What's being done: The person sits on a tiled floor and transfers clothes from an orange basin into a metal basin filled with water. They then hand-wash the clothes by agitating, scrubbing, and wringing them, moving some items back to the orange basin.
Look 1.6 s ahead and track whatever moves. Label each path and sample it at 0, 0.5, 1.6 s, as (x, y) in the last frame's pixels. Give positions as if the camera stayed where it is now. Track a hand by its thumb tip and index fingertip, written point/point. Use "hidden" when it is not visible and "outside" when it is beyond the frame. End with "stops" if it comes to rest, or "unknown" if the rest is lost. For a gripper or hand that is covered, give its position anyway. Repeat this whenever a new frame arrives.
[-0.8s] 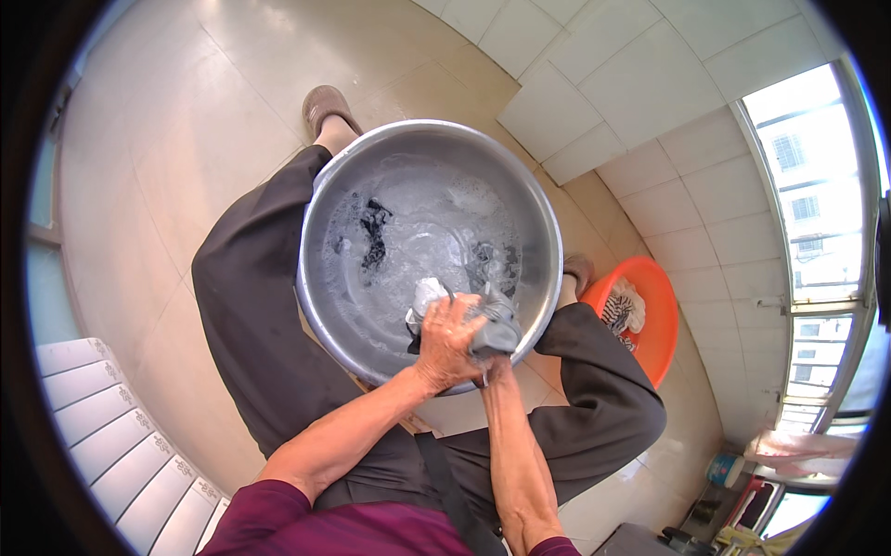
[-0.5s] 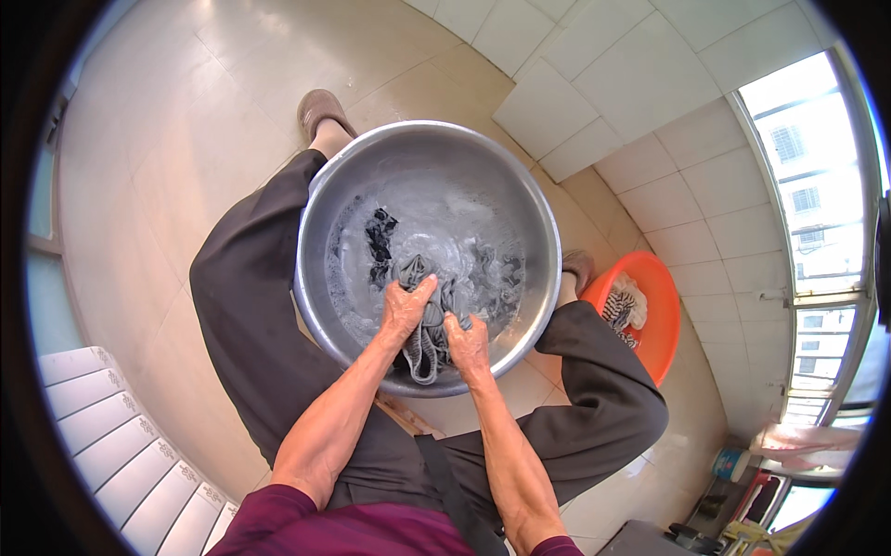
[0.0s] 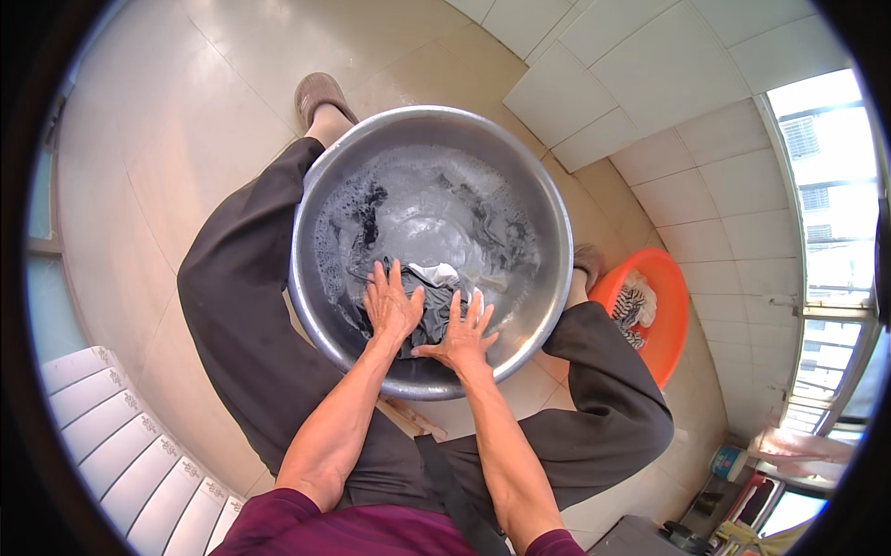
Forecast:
wet gray and white garment: (429, 307) (433, 307) (496, 316)
left hand: (417, 291)/(394, 261) (422, 275)/(399, 267) (498, 367)/(494, 318)
right hand: (416, 356)/(460, 293) (436, 324)/(448, 306) (563, 295)/(509, 272)

